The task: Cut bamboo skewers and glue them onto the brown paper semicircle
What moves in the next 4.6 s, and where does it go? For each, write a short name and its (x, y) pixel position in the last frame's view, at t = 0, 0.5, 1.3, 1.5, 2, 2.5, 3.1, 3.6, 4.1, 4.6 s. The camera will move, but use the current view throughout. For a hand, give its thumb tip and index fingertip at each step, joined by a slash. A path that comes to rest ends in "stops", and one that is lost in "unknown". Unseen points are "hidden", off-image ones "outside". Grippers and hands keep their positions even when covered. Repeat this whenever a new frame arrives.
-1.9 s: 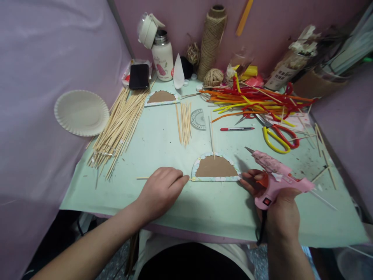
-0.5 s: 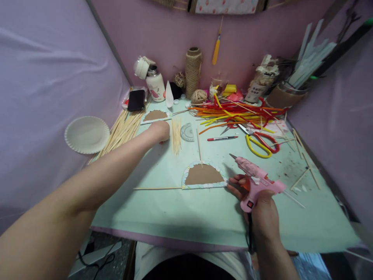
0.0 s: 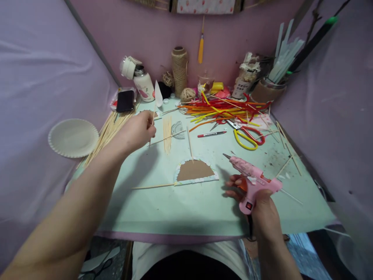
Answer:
pink hot glue gun: (255, 183) (253, 201) (252, 201) (252, 201) (252, 201) (255, 201) (257, 201) (260, 201) (275, 189) (274, 174)
cut bamboo skewer: (152, 128) (179, 184) (184, 183) (185, 182) (186, 183) (185, 183) (185, 182) (185, 181) (202, 158) (234, 172)
left hand: (154, 131)/(155, 127) (189, 188)/(191, 184) (190, 188)/(190, 183) (190, 188)/(191, 183) (191, 188)/(191, 183) (191, 188)/(192, 183) (190, 188)/(191, 183) (191, 187)/(191, 183) (203, 167)/(204, 166) (220, 177)/(218, 179)
right hand: (267, 188)/(236, 183) (253, 206)/(243, 219) (247, 204)/(237, 209) (247, 203)/(238, 210) (247, 203)/(239, 212) (250, 203)/(246, 219) (252, 204)/(246, 219) (255, 204)/(248, 217) (267, 196)/(264, 193) (261, 187)/(263, 173)

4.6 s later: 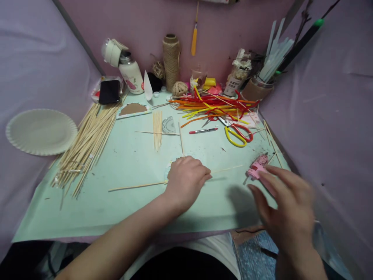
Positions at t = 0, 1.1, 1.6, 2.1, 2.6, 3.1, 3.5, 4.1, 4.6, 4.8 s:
pink hot glue gun: (261, 170) (263, 178) stops
brown paper semicircle with skewer spokes: (173, 166) (186, 169) (186, 168) (181, 170) (165, 171) (158, 171) stops
cut bamboo skewer: (224, 170) (225, 177) (220, 167) (198, 158) (193, 163) (206, 180) stops
left hand: (211, 175)/(209, 177) (209, 215)/(203, 186) (196, 199)/(194, 178) (177, 179)/(177, 159) (161, 179)/(162, 159) (155, 181)/(157, 162) stops
right hand: (250, 184)/(251, 170) (232, 184)/(229, 184) (223, 172)/(223, 174) (200, 161)/(200, 166) (198, 167)/(196, 170) (215, 181)/(209, 180) (213, 181)/(208, 180) (212, 179)/(207, 179) (213, 179)/(206, 179) (207, 180)/(203, 175)

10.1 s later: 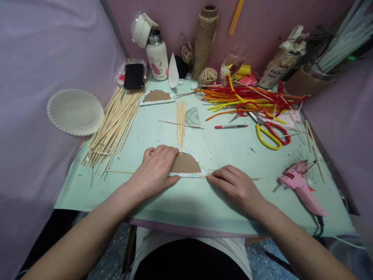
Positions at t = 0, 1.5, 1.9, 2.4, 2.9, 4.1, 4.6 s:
left hand: (178, 172)/(179, 155) (178, 171)/(180, 155) (178, 172)/(179, 156) (178, 172)/(180, 156) (178, 172)/(180, 156) (158, 176)/(156, 146) (149, 178)/(152, 161)

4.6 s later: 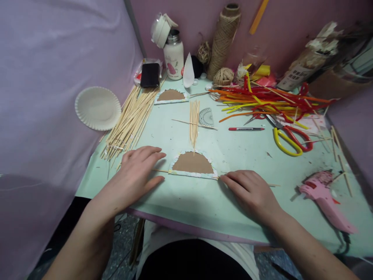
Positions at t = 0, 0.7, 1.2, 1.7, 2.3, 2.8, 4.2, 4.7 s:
left hand: (163, 174)/(166, 158) (161, 171)/(164, 172) stops

